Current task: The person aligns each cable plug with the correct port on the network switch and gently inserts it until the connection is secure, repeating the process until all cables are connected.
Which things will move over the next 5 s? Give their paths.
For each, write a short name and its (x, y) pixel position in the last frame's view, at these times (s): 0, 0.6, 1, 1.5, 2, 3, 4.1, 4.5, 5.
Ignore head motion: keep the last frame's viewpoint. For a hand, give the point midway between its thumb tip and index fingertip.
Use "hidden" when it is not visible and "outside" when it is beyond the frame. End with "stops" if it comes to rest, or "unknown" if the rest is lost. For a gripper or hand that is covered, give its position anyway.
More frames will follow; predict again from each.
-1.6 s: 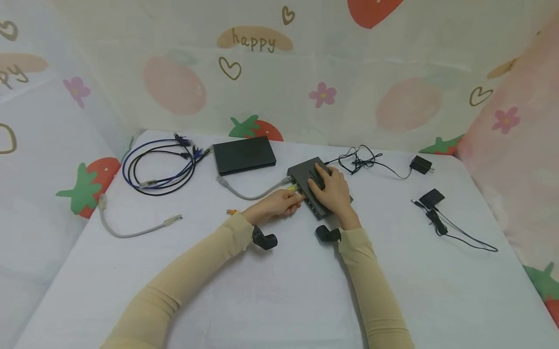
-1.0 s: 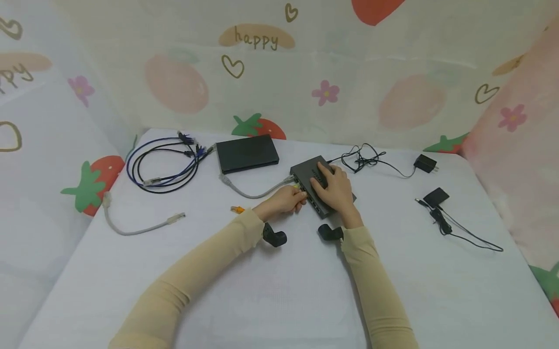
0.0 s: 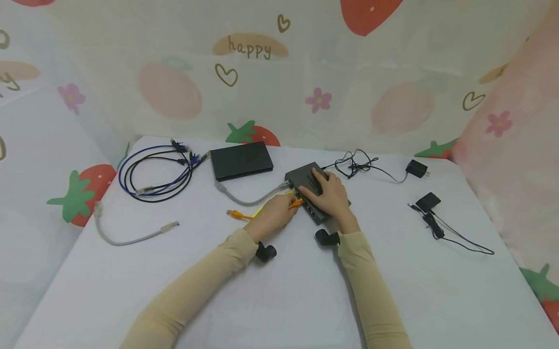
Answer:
off-white ethernet cable: (126, 243) (126, 243) (126, 243) (126, 243) (126, 243) (126, 243) (123, 245) (130, 242) (138, 237)
left hand: (293, 204) (277, 212) (276, 210) (269, 210) (250, 209) (180, 219) (176, 213) (185, 207) (196, 202)

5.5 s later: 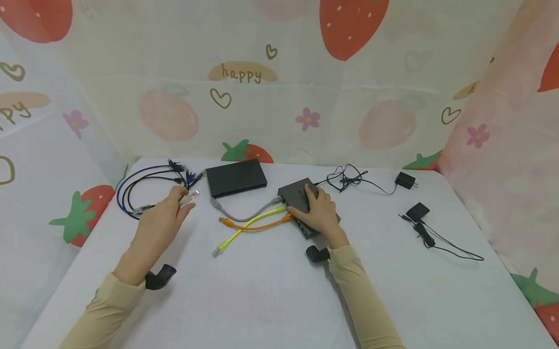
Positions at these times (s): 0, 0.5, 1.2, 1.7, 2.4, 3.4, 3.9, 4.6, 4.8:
off-white ethernet cable: (182, 202) (165, 244) (174, 259) (199, 259) (227, 276) (252, 270) stops
left hand: (193, 198) (197, 189) (225, 201) (249, 218) (277, 230) (290, 228) stops

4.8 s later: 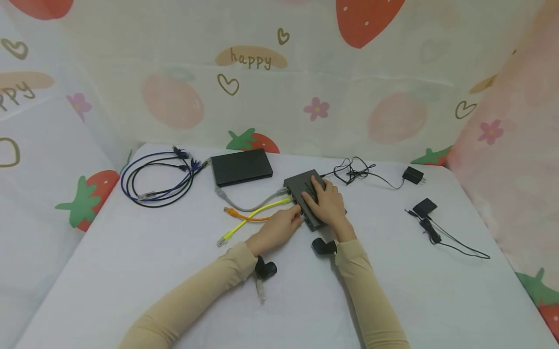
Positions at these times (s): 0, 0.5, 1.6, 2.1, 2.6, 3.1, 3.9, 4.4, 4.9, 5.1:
dark gray network switch: (314, 199) (314, 199) (314, 200) (315, 199) (328, 198) (340, 195) (358, 188) (364, 183) (368, 179) (367, 179)
off-white ethernet cable: (259, 261) (263, 258) (260, 246) (260, 246) (277, 238) (287, 228) (305, 211) (312, 204) (312, 194) (312, 193)
orange ethernet cable: (260, 219) (260, 219) (260, 219) (260, 219) (277, 217) (291, 209) (307, 198) (315, 191) (318, 182) (318, 181)
yellow ethernet cable: (252, 214) (252, 214) (252, 214) (252, 214) (265, 210) (281, 202) (300, 190) (309, 185) (313, 177) (313, 177)
gray ethernet cable: (249, 209) (249, 209) (249, 209) (249, 209) (259, 205) (275, 199) (295, 191) (304, 185) (310, 172) (310, 172)
left hand: (297, 216) (298, 216) (282, 222) (266, 205) (249, 195) (239, 189) (227, 185) stops
right hand: (303, 184) (303, 184) (300, 190) (300, 189) (314, 187) (328, 184) (344, 177) (349, 173) (353, 169) (354, 169)

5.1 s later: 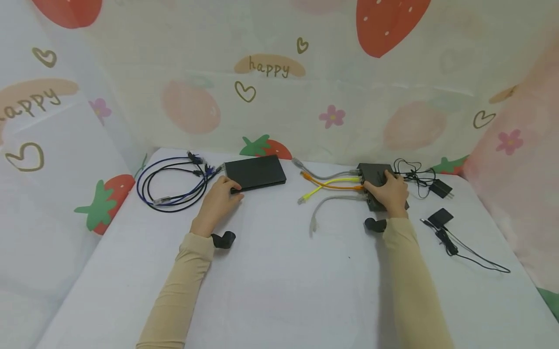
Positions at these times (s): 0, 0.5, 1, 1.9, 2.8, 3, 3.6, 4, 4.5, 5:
black network switch: (255, 173) (254, 173) (254, 173) (257, 179) (261, 187) (264, 191) (266, 202) (265, 207) (262, 214) (262, 214)
left hand: (242, 191) (244, 185) (251, 175) (251, 180) (257, 188) (258, 191) (258, 202) (256, 207) (254, 212) (255, 202)

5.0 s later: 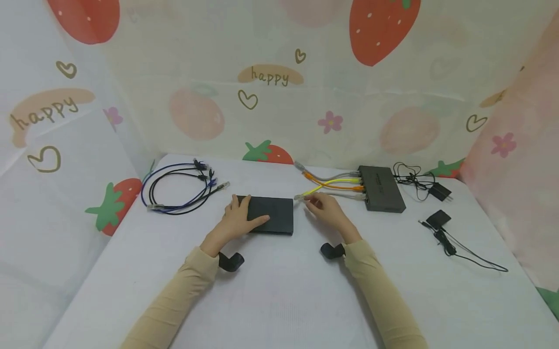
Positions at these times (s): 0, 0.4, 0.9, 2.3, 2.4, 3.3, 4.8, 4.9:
black network switch: (264, 215) (265, 215) (271, 217) (281, 227) stops
left hand: (257, 204) (263, 205) (267, 208) (277, 214) (276, 214) (278, 214) (286, 214) (285, 216)
right hand: (301, 200) (298, 197) (297, 194) (296, 194) (296, 194) (297, 193) (331, 203) (338, 204)

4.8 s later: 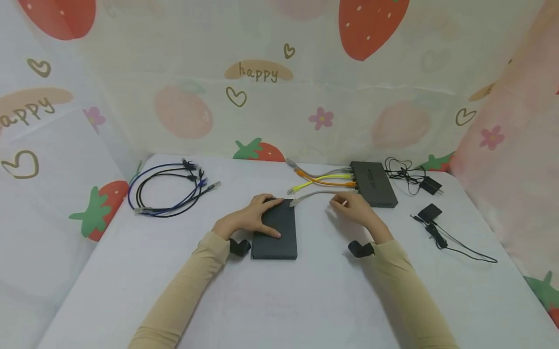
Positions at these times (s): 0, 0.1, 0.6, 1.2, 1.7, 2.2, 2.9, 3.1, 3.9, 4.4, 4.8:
black network switch: (274, 229) (274, 230) (274, 235) (274, 234) (274, 234) (274, 234) (269, 237) stops
black power adapter with bundled cord: (439, 233) (439, 233) (439, 233) (440, 232) (440, 232) (439, 232) (421, 235) (415, 235) (404, 232) (400, 229) (395, 225)
left hand: (278, 213) (278, 215) (279, 222) (289, 221) (297, 222) (294, 220) (290, 222) (290, 224) (287, 222) stops
right hand: (324, 201) (330, 201) (381, 198) (407, 218) (408, 218) (404, 219) (371, 214) (360, 212) (320, 217) (309, 215) (303, 215)

